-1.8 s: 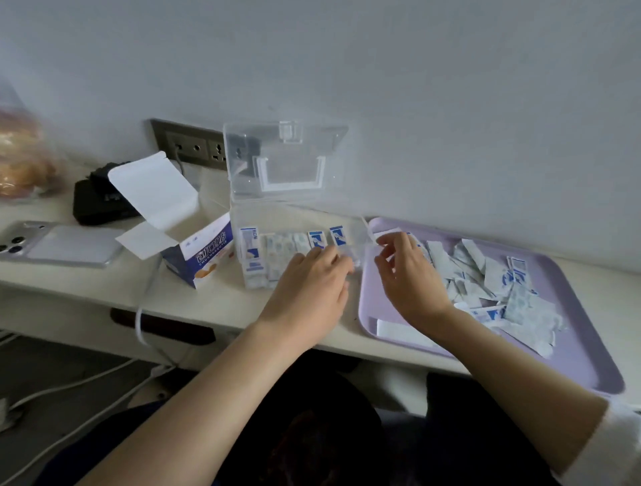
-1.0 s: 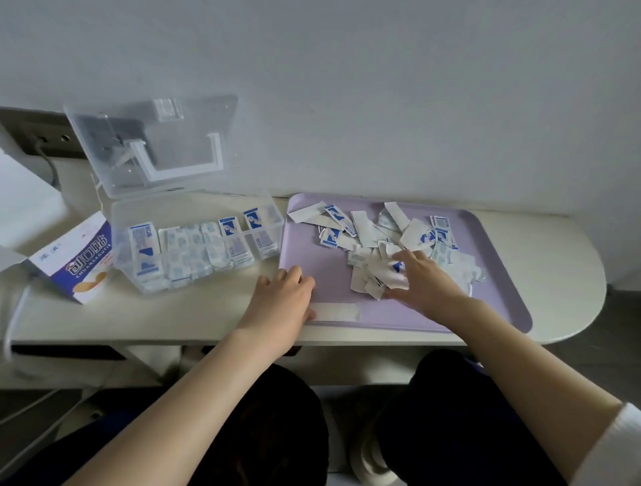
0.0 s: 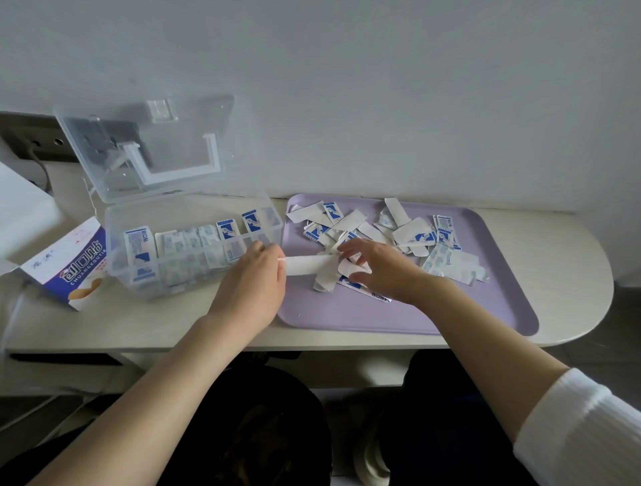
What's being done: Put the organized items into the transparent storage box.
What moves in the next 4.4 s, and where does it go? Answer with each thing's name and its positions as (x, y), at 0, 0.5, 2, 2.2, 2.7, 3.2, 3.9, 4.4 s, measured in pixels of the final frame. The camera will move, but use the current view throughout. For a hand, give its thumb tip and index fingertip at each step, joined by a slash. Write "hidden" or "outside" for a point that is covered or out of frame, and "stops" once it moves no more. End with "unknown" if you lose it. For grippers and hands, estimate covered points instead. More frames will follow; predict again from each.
stack of wrapped bandages: (307, 265) (304, 247) (319, 254) (319, 261) (323, 267) stops
left hand: (276, 253)/(279, 262) (275, 244)/(272, 253) (307, 266)/(302, 260) (325, 273)/(314, 254) (308, 264)/(311, 255) (329, 274)/(315, 249) (319, 278)/(318, 244) (316, 267)/(319, 247)
right hand: (352, 273)/(337, 249) (334, 270)/(326, 244) (329, 251)/(324, 250) (322, 258)/(323, 254) (323, 273)/(321, 260) (329, 265)/(329, 242) (326, 284)/(337, 252) (327, 271)/(332, 246)

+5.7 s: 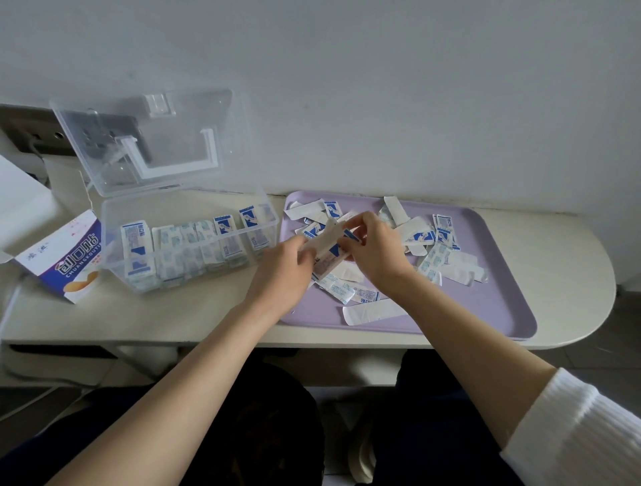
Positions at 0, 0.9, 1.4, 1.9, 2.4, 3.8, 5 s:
stack of wrapped bandages: (329, 246) (324, 267) (315, 266) (313, 264) (311, 267) (187, 262) (160, 247)
left hand: (310, 244)/(310, 258) (301, 273)/(308, 259) (298, 276)/(299, 270) (289, 273)/(295, 268) (308, 273)/(309, 278) (205, 228)/(197, 257) (113, 250)/(114, 241)
right hand: (339, 236)/(343, 227) (330, 266)/(326, 260) (335, 256)/(320, 251) (326, 251)/(319, 253) (334, 268)/(316, 264) (193, 272)/(186, 284) (164, 243)/(184, 241)

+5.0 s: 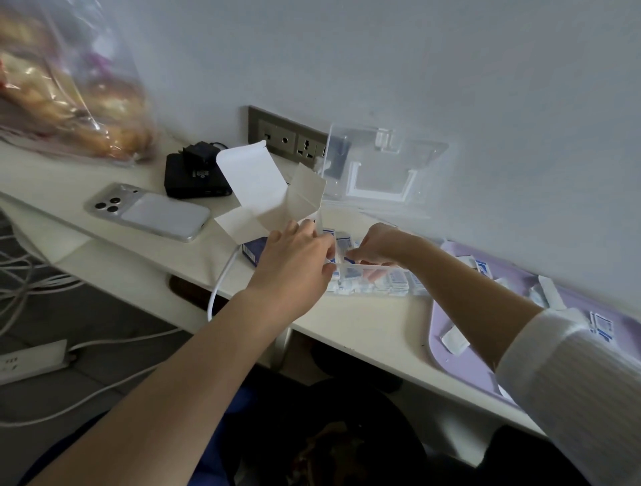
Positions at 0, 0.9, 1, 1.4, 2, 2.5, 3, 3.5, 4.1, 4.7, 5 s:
stack of wrapped bandages: (342, 256) (343, 254) (343, 254) (343, 255) (341, 253) (339, 254) (326, 253) stops
stack of wrapped bandages: (495, 286) (495, 286) (495, 286) (495, 286) (495, 286) (495, 286) (495, 286) (484, 290) (465, 298) stops
left hand: (338, 253)/(334, 244) (338, 257)/(334, 248) (338, 256)/(334, 249) (338, 256)/(334, 248) (339, 259)/(334, 249) (341, 260)/(334, 251) (399, 276)/(402, 265) (445, 341)/(452, 323) (469, 342)/(471, 316) (471, 335)/(471, 317) (470, 334)/(472, 317)
right hand: (348, 254)/(362, 257) (348, 262)/(358, 260) (350, 266)/(359, 258) (347, 268)/(356, 259) (341, 266)/(358, 249) (345, 249)/(354, 255) (440, 256)/(433, 249) (486, 311)/(494, 272) (466, 316)/(468, 286) (467, 322)/(476, 298) (469, 316)/(478, 313)

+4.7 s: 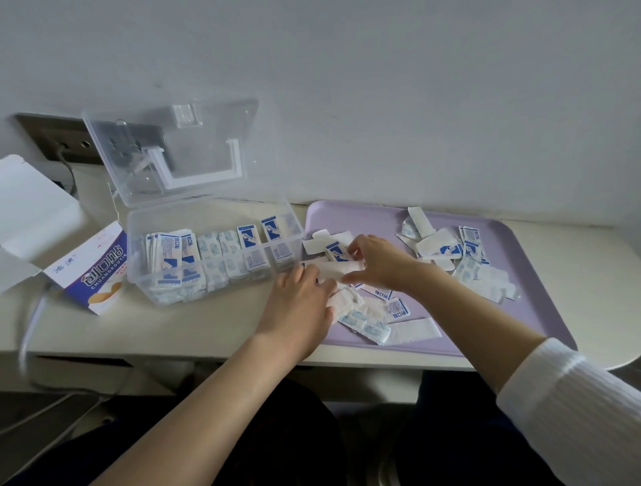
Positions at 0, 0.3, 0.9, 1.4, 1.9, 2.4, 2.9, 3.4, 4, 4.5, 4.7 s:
stack of wrapped bandages: (335, 257) (333, 255) (331, 251) (357, 231) (356, 282) (358, 278) (356, 285) (347, 288) (343, 289) (338, 280) (332, 276)
left hand: (335, 294)/(338, 275) (335, 293)/(339, 274) (332, 300)/(343, 275) (334, 277)/(327, 255) (342, 263)/(338, 273) (342, 267)/(341, 270) (328, 293)/(342, 278) (318, 285)/(320, 280) (330, 296)/(328, 284) (313, 312)/(319, 288) (319, 282)/(320, 272)
right hand: (340, 279)/(349, 251) (341, 273)/(354, 265) (334, 261)/(338, 267) (368, 246)/(380, 255) (365, 293)/(362, 271) (367, 273)/(367, 272) (369, 291)/(358, 273) (365, 279)/(357, 274) (352, 293)/(340, 283) (355, 273)/(336, 268) (353, 273)/(333, 272)

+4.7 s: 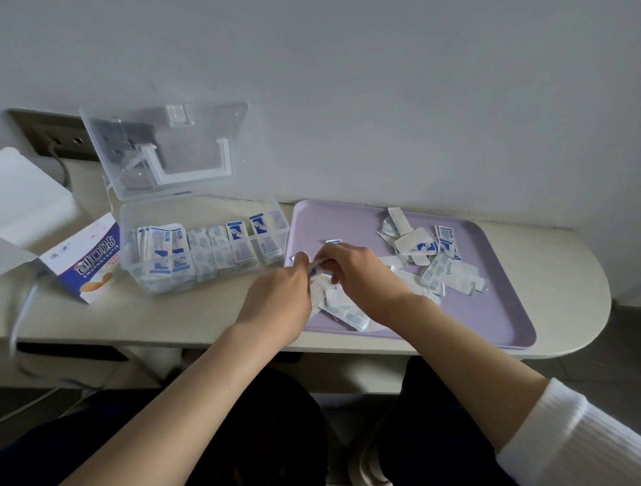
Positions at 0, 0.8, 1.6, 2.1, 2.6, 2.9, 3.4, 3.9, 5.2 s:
stack of wrapped bandages: (316, 267) (226, 267) (209, 216) (198, 238) (197, 240) (200, 243) (179, 244) (177, 245) (199, 247)
left hand: (303, 273)/(304, 263) (207, 249)/(200, 260) (131, 245)/(124, 232) (132, 244)/(126, 230) (132, 244)/(127, 228) (133, 247)/(127, 229) (133, 248)/(129, 231) (134, 246)/(129, 227) (299, 274)/(304, 258)
right hand: (335, 265)/(316, 264) (247, 275)/(247, 286) (208, 212)/(215, 224) (199, 234)/(210, 238) (199, 245)/(218, 239) (204, 223)/(211, 228) (177, 233)/(175, 242) (165, 228)/(167, 225) (345, 268)/(345, 256)

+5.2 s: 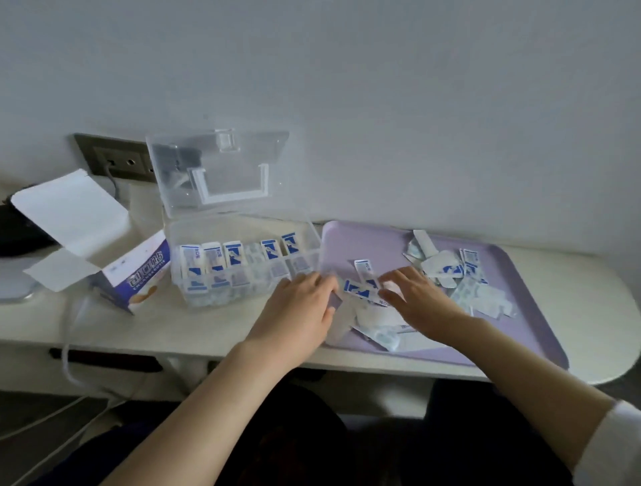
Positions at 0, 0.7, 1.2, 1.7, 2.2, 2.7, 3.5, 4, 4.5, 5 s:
stack of wrapped bandages: (369, 311) (365, 303) (358, 299) (368, 301) (359, 301) (360, 303) (362, 285) (361, 271) (357, 298) (363, 299)
left hand: (338, 293)/(342, 278) (350, 311)/(347, 292) (330, 279)/(329, 270) (353, 291)/(350, 281) (349, 297)/(344, 276) (350, 309)/(350, 284) (357, 283)/(350, 281) (359, 283)/(347, 254) (357, 293)/(352, 284) (348, 295)/(346, 293)
right hand: (378, 289)/(376, 277) (380, 313)/(378, 286) (385, 302)/(385, 277) (394, 271)/(399, 267) (366, 306)/(375, 268) (364, 319)/(373, 298) (388, 278)/(391, 285) (375, 282)/(373, 272) (367, 298)/(363, 289) (369, 300)/(372, 277)

